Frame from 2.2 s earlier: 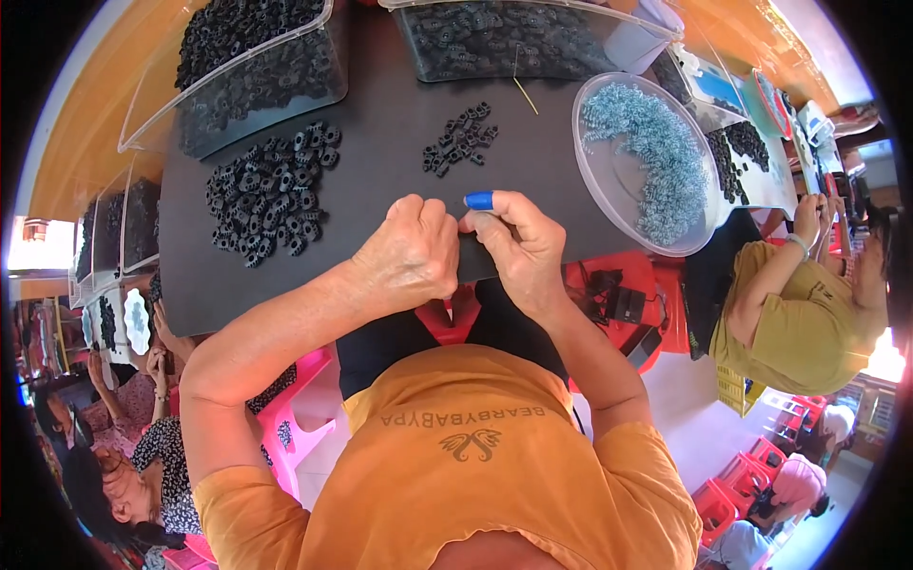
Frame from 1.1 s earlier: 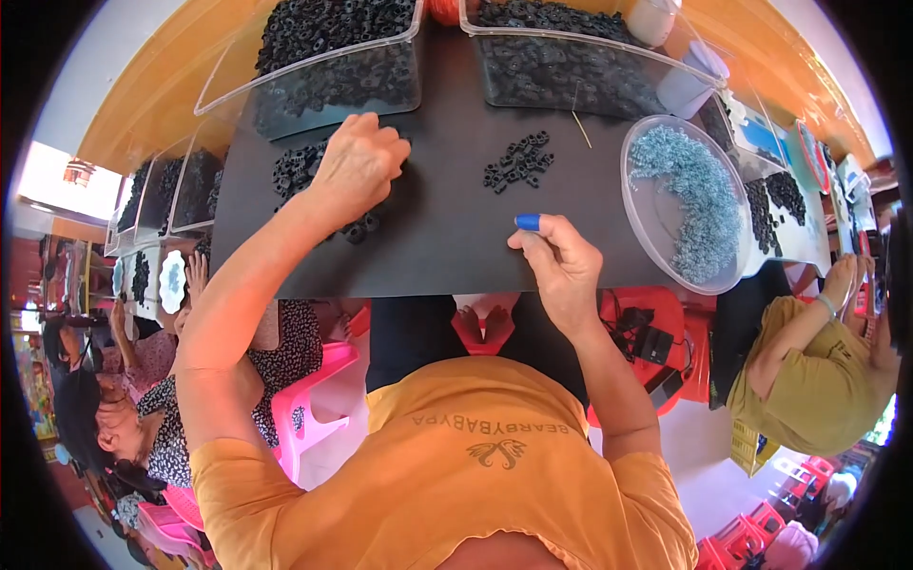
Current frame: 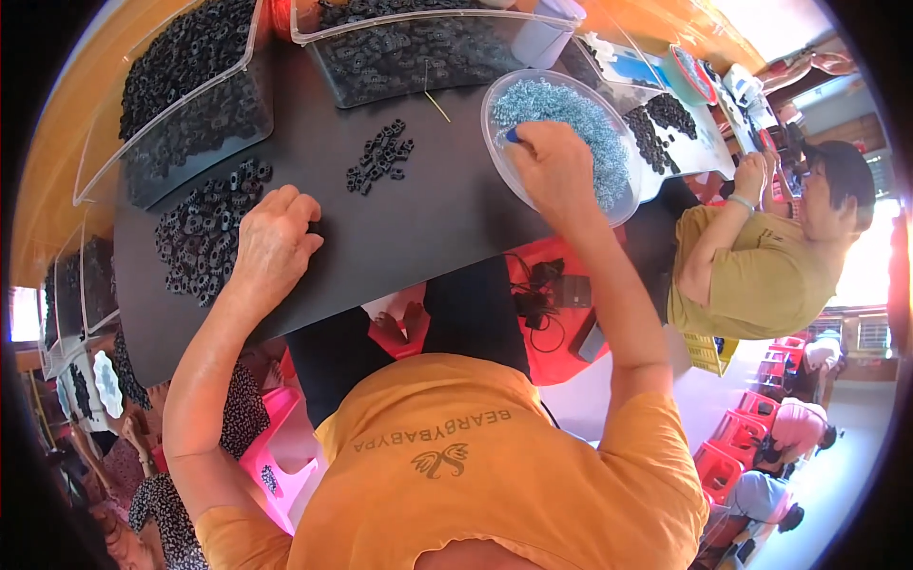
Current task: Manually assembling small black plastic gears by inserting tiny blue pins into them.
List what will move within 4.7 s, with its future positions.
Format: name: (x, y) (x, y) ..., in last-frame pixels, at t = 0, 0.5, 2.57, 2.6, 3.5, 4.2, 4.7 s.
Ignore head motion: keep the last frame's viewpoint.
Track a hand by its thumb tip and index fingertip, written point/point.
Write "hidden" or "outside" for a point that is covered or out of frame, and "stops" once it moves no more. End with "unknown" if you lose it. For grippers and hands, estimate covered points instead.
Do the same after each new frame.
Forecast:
black oval plastic housing: hidden (313, 235) (356, 234) (356, 233) (358, 219) (360, 234) (365, 240)
left hand: (307, 234)/(312, 211) (318, 255)/(314, 234) (354, 237)/(359, 227) (354, 238)/(359, 226) (359, 224)/(360, 215) (359, 239)/(365, 226) (367, 244)/(370, 232)
right hand: (514, 142)/(524, 139) (511, 147)/(522, 147) (410, 185)/(404, 180) (411, 186)/(404, 181) (383, 221)/(374, 205) (383, 225)/(378, 213) (386, 236)/(390, 226)

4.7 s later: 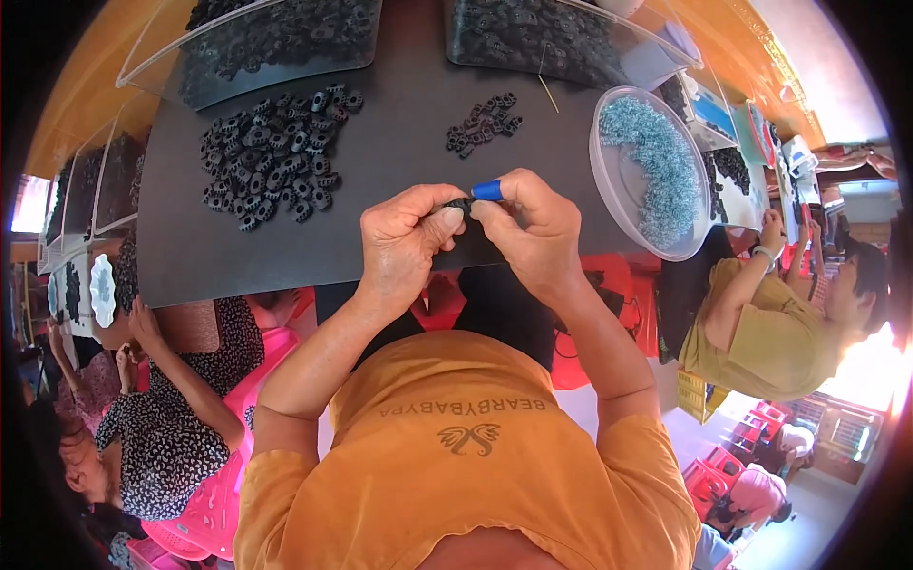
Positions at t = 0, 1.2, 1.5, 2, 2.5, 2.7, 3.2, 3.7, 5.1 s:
black oval plastic housing: hidden hidden hidden hidden hidden hidden hidden (425, 174) (444, 182)
left hand: (461, 210)/(465, 199) (430, 211)/(429, 203) (425, 227)/(422, 217) (428, 207)/(440, 191) (420, 32)/(445, 13) (306, 185)/(332, 162) (358, 211)/(380, 188) (419, 182)/(429, 168) (454, 196)/(456, 171)
right hand: (480, 207)/(489, 199) (488, 200)/(488, 184) (491, 200)/(486, 184) (484, 205)/(483, 191) (492, 185)/(495, 170) (489, 175)/(491, 160) (470, 166)/(483, 156) (502, 184)/(515, 171) (543, 172)/(545, 157)

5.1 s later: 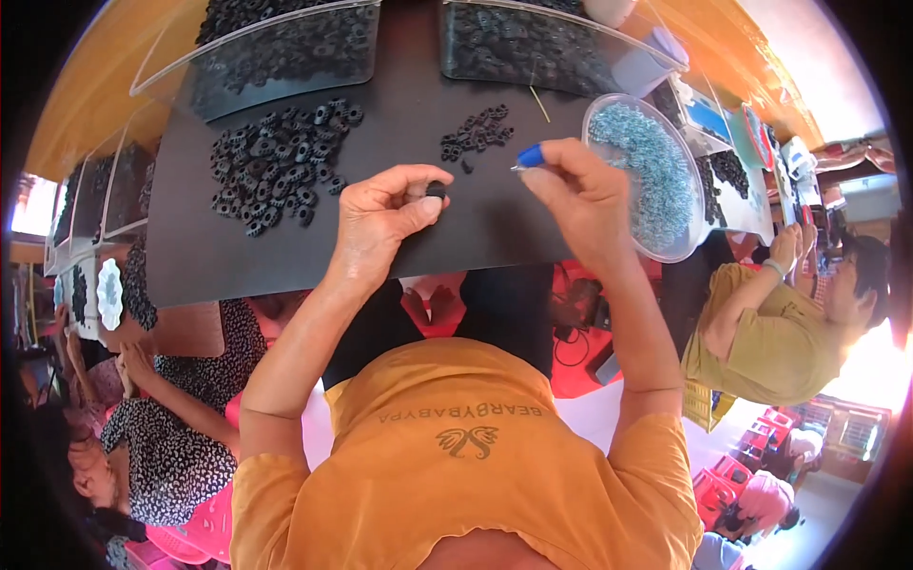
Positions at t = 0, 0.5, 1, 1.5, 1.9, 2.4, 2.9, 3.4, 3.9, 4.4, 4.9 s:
black oval plastic housing: (435, 190) (432, 196) (439, 204) (438, 219) (421, 198) (426, 202) (432, 198) (434, 199) (433, 202) (434, 205) (441, 209)
small black plastic insert: (466, 167) (466, 167) (466, 167) (466, 167) (466, 167) (457, 183) (447, 201) (458, 201) stops
tiny light blue spring: (518, 168) (455, 202) (449, 204) hidden hidden hidden hidden hidden hidden hidden hidden
left hand: (444, 202)/(446, 179) (432, 192)/(436, 183) (428, 197)/(431, 190) (443, 224)/(449, 208) (422, 198)/(422, 191) (427, 204)/(425, 194) (433, 203)/(433, 191) (435, 204)/(437, 194) (435, 207)/(436, 193) (436, 211)/(438, 193) (441, 214)/(448, 199)
right hand: (529, 177)/(531, 162) (472, 208)/(477, 188) (461, 214)/(465, 195) (452, 222)/(461, 220) (480, 179)/(490, 171) (475, 181)/(484, 175) (454, 210)/(458, 193) (463, 204)/(464, 189) (461, 212)/(458, 194) (475, 216)/(472, 199) (466, 209)/(463, 191)

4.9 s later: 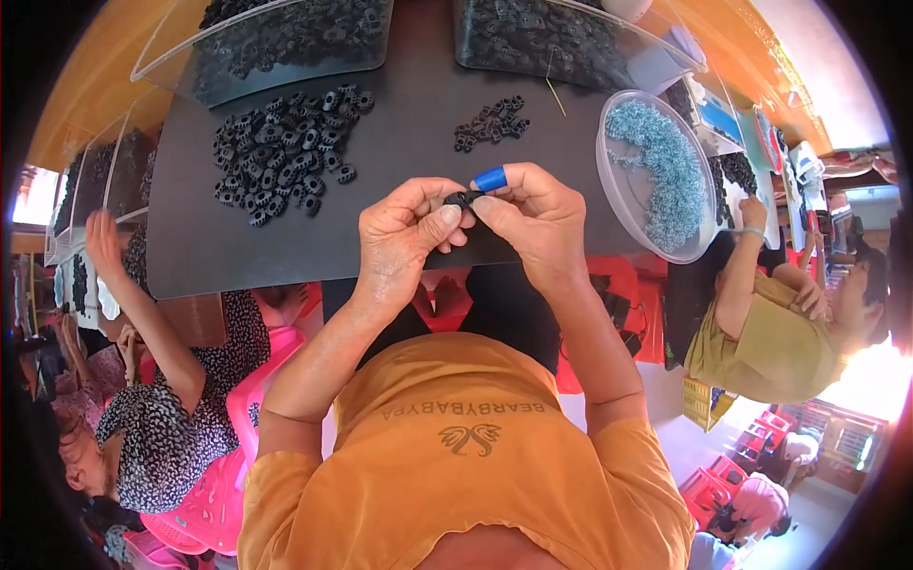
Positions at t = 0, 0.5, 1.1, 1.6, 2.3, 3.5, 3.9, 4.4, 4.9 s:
left hand: (456, 207)/(463, 191) (455, 209)/(464, 195) (451, 206)/(456, 189) (455, 212)/(459, 196) (460, 218)/(466, 202) (452, 212)/(461, 197) (456, 205)/(461, 194) (435, 186)/(434, 177) (442, 205)/(440, 198)
right hand: (481, 202)/(479, 183) (485, 204)/(482, 195) (473, 206)/(478, 194) (478, 208)/(475, 193) (476, 204)/(482, 200) (469, 203)/(482, 201) (471, 203)/(479, 199) (512, 196)/(507, 185) (506, 201)/(504, 190)

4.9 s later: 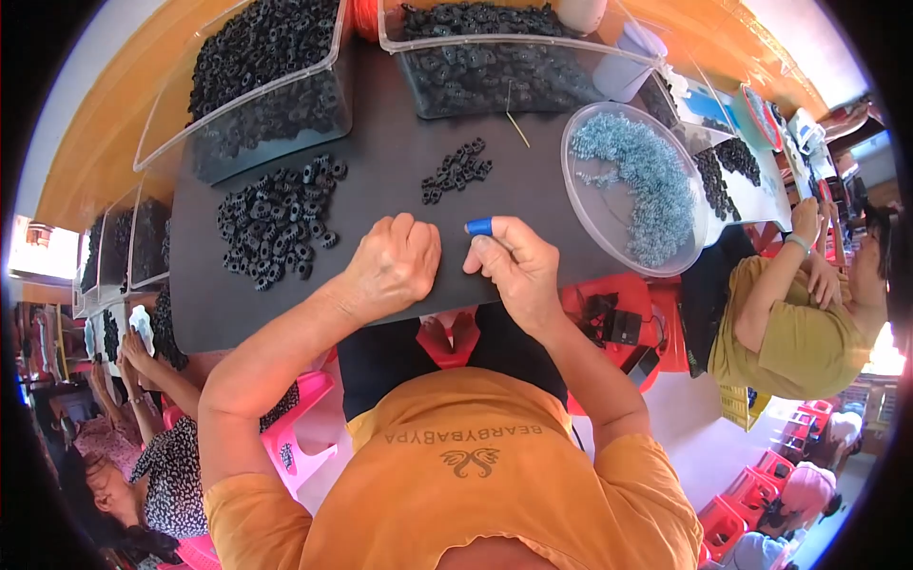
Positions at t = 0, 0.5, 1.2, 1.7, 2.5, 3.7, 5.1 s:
tiny light blue spring: hidden hidden hidden hidden hidden (459, 212) (433, 213)
tiny light blue spring: hidden hidden hidden hidden hidden (465, 201) (439, 197)
left hand: (423, 254)/(419, 247) (445, 139)/(441, 133) (325, 254)/(335, 240) (381, 244)/(399, 220) (394, 248)/(403, 221) (406, 240)/(417, 219) (395, 244)/(393, 225)
right hand: (478, 242)/(475, 233) (481, 243)/(475, 231) (479, 245)/(473, 232) (500, 167)/(499, 151) (594, 181)/(593, 171) (494, 205)/(492, 182) (441, 245)/(450, 243)

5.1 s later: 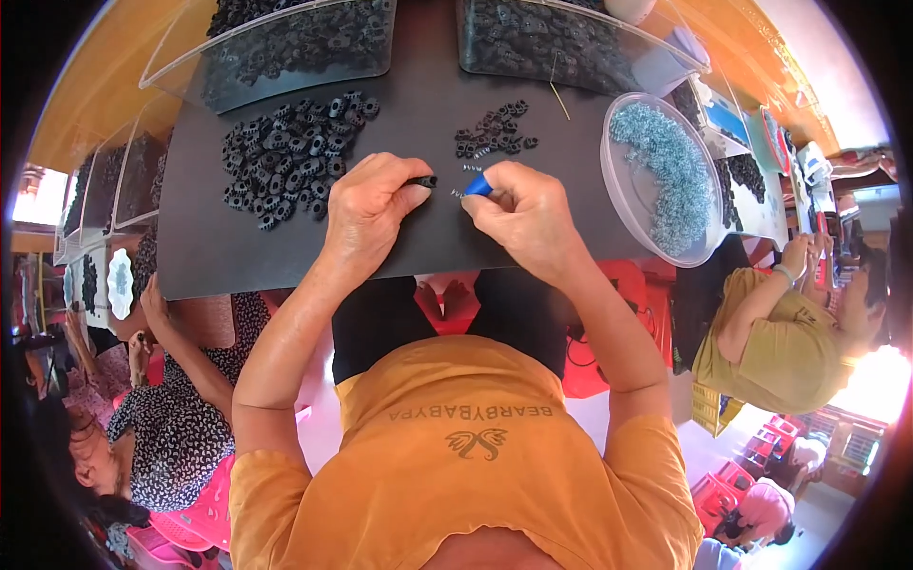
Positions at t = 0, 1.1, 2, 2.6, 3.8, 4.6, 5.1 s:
black oval plastic housing: (424, 181) (463, 197) (462, 188) (458, 188) (456, 197) hidden hidden
small black plastic insert: (529, 142) (529, 142) hidden (470, 184) hidden hidden hidden
left hand: (421, 195)/(423, 175) (465, 209)/(462, 194) (466, 199)/(464, 186) (462, 196)/(464, 182) (460, 211)/(462, 193) (429, 194)/(430, 188) (440, 208)/(437, 199)
right hand: (471, 202)/(481, 202) (506, 187)/(518, 192) (540, 165)/(543, 158) (482, 186)/(482, 178) (480, 204)/(486, 198) (498, 201)/(500, 187) (503, 200)/(501, 186)

